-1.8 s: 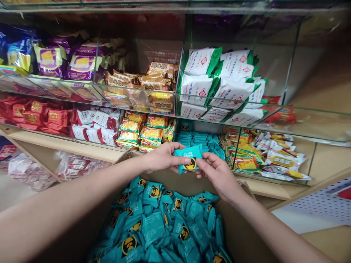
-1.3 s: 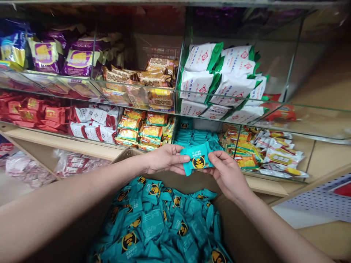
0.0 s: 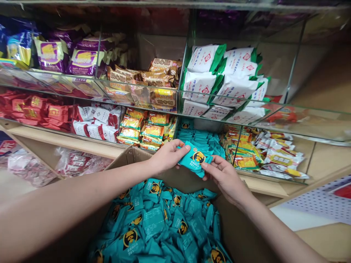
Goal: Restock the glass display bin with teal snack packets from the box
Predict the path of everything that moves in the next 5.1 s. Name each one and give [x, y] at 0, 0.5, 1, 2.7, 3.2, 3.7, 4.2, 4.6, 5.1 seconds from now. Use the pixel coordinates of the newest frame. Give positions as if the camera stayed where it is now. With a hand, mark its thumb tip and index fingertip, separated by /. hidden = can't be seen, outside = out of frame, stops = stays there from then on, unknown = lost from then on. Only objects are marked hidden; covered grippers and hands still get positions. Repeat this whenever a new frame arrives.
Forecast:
teal snack packet: hidden hidden hidden hidden hidden hidden hidden [180, 194] [197, 169]
left hand: [194, 147]/[186, 152] [188, 143]/[184, 150] [195, 147]/[186, 146] [180, 165]/[183, 164] [180, 166]/[183, 164] [182, 166]/[183, 164] [184, 168]/[184, 166] [188, 159]/[188, 160] [200, 167]/[196, 155]
right hand: [203, 164]/[204, 164] [205, 163]/[209, 170] [207, 161]/[211, 166] [187, 126]/[188, 120] [188, 124]/[191, 119] [182, 230]/[177, 205] [176, 221]/[175, 191] [178, 201]/[181, 191] [206, 157]/[206, 166]

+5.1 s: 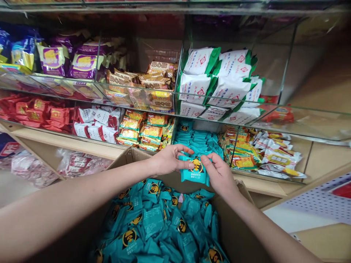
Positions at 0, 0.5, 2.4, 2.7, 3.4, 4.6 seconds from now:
left hand: [197, 167]/[194, 155] [198, 188]/[200, 160] [183, 160]/[183, 161] [184, 160]/[184, 161] [183, 161]/[183, 161] [195, 177]/[194, 164]
right hand: [203, 158]/[204, 166] [201, 159]/[199, 164] [188, 128]/[188, 124] [187, 128]/[186, 124] [173, 170]/[177, 176] [199, 163]/[196, 158]

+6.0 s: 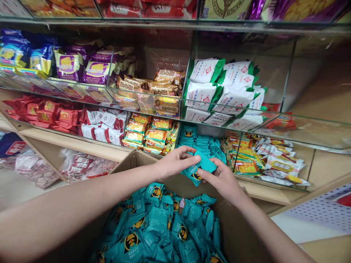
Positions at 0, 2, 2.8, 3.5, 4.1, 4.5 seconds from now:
left hand: [201, 159]/[198, 154] [187, 165]/[188, 165] stops
right hand: [199, 171]/[201, 165] [191, 132]/[194, 125] [195, 127]/[194, 126] [194, 133]/[194, 127] [192, 132]/[193, 129] [192, 134]/[194, 131]

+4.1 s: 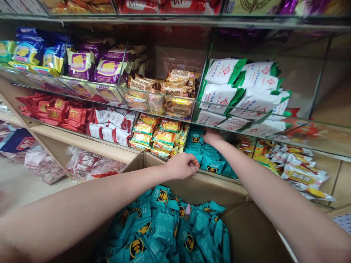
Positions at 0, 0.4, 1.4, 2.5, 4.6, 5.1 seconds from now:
teal snack packet: hidden hidden outside [223, 177] hidden hidden
left hand: [198, 170]/[198, 170] [198, 169]/[198, 170] [203, 185]/[205, 182] [219, 172]/[217, 170] [200, 179]/[200, 176] [201, 178]/[201, 176]
right hand: [200, 135]/[201, 131] [201, 137]/[203, 134] outside [238, 171]/[231, 171] [214, 131]/[212, 125] unknown

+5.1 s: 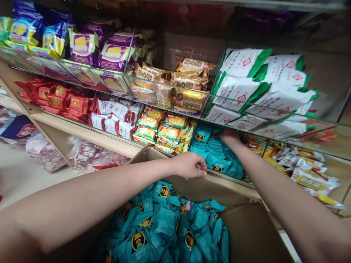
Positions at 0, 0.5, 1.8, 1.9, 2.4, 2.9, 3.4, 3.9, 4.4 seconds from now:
teal snack packet: hidden hidden [183, 211] [216, 188] [210, 183] [206, 180] [215, 162] [218, 162] [219, 165]
left hand: [207, 176]/[206, 174] [207, 175]/[205, 174] [219, 174]/[217, 175] [220, 149]/[221, 161] [223, 174]/[212, 163] [219, 172]/[203, 162] [217, 153]/[204, 150] [218, 154]/[204, 151] [222, 161]/[210, 154]

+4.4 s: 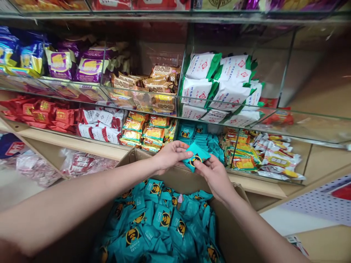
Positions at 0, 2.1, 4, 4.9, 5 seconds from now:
left hand: [196, 153]/[189, 149] [186, 169]/[189, 162] [185, 167]/[188, 162] stops

